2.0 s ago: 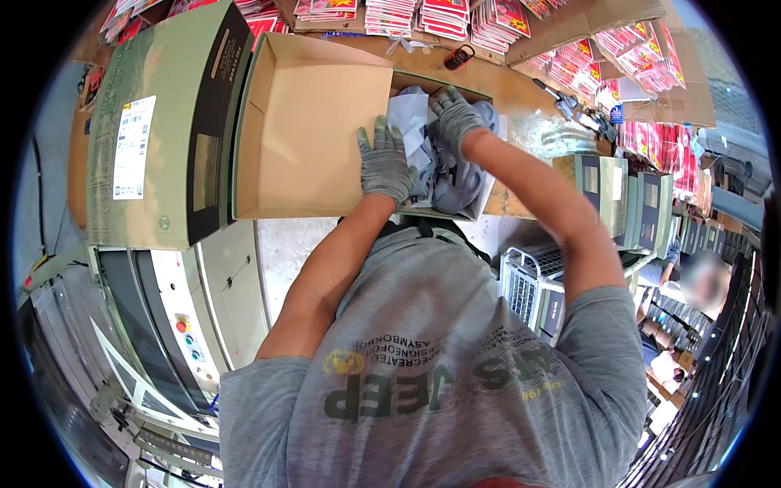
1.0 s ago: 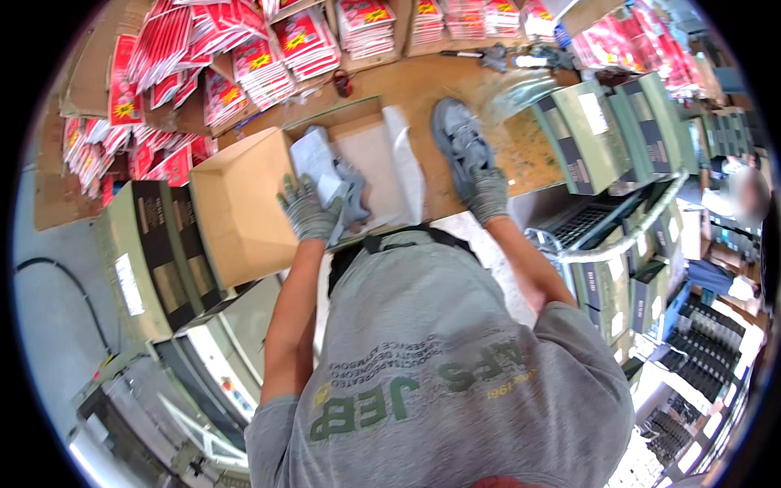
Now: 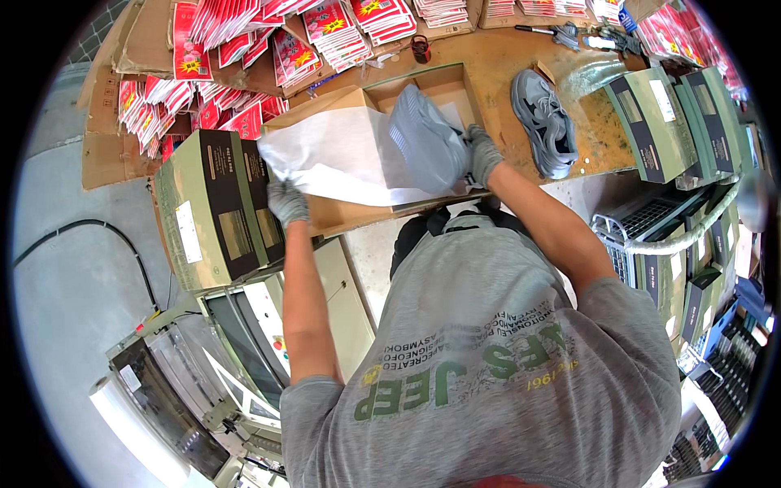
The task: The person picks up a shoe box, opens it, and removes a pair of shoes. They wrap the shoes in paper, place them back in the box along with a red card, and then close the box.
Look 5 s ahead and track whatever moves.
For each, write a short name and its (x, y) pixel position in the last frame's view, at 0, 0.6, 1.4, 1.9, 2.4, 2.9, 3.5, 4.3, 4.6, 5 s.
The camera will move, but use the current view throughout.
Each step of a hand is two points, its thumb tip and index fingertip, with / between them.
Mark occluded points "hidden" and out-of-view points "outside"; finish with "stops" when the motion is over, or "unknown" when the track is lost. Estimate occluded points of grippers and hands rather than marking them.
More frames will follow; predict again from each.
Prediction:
gray sneaker: (543, 122) (543, 122) (543, 122) (543, 122) (543, 122) (553, 124) (498, 82) (498, 107) (499, 94) (498, 92)
gray sneaker: (430, 140) (451, 130) (432, 123) (507, 100) (508, 103) (513, 122) stops
white tissue paper: (336, 156) (353, 160) (334, 165) (363, 157) stops
left hand: (287, 180)/(285, 174) (378, 174)/(349, 156) (398, 135)/(404, 120) (438, 177)/(423, 139) (433, 179)/(418, 142) (454, 166)/(445, 139) (530, 154)/(464, 92) (491, 138)/(464, 95) (494, 130)/(463, 82) (494, 130)/(462, 87)
right hand: (459, 130)/(452, 136) (490, 143)/(486, 123) (471, 144)/(471, 116) (521, 111)/(529, 101) (514, 129)/(512, 109) (577, 138)/(579, 127) (531, 122)/(536, 99) (517, 143)/(524, 114) (566, 138)/(577, 111) (509, 137)/(508, 130)

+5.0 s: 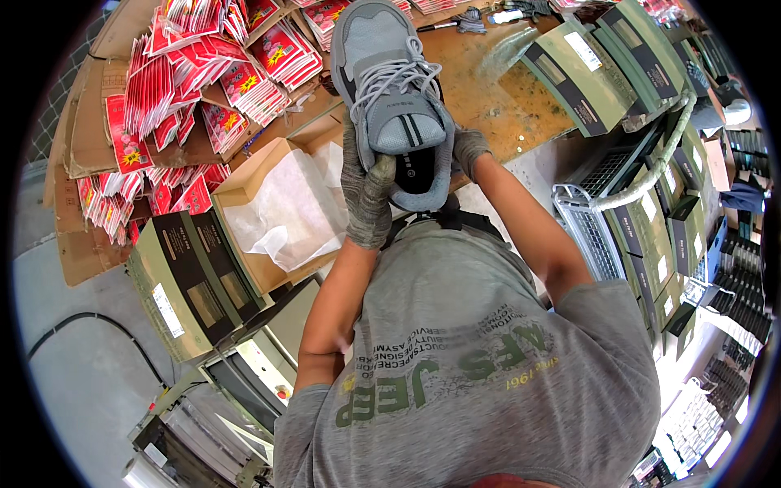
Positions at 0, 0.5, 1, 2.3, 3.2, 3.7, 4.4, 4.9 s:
gray sneaker: (390, 107) (379, 106) (350, 124) (350, 158) (339, 162) (338, 169) stops
gray sneaker: (430, 123) (427, 120) (423, 117) (434, 128) (421, 134) (409, 131) (376, 128) (394, 144)
white tissue paper: (290, 207) (290, 207) (290, 207) (290, 207) (290, 207) (290, 207) (287, 222) (356, 181)
left hand: (389, 148)/(357, 114) (374, 154)/(348, 117) (339, 169)/(331, 141) (344, 199)/(338, 172) (358, 186)/(319, 177) (420, 174)/(405, 134) (296, 224)/(276, 242) (388, 224)/(384, 208)
right hand: (436, 141)/(435, 133) (412, 108)/(407, 104) (420, 106)/(414, 106) (457, 137)/(453, 116) (461, 178)/(454, 124) (436, 181)/(445, 129) (396, 146)/(394, 107) (332, 123)/(354, 109)

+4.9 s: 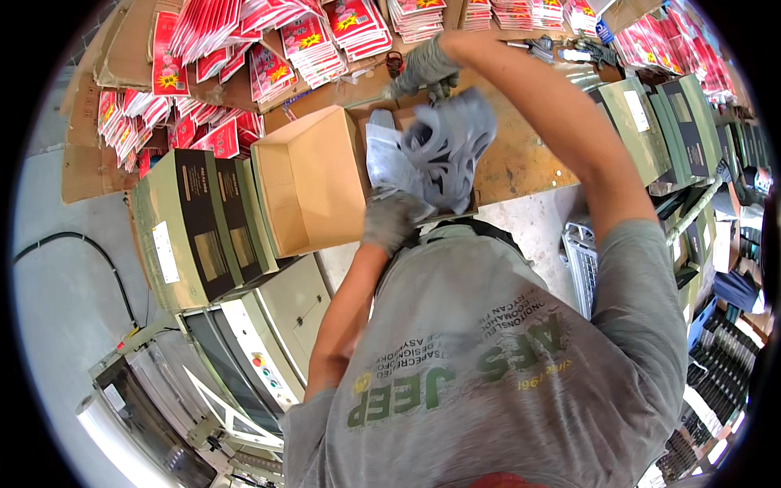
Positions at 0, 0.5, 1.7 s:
gray sneaker: (449, 146) (427, 160) (426, 151)
left hand: (413, 221)/(413, 204) (402, 216)/(368, 178) outside
right hand: (395, 109)/(416, 100) (418, 148)/(420, 116) (421, 169)/(425, 139)

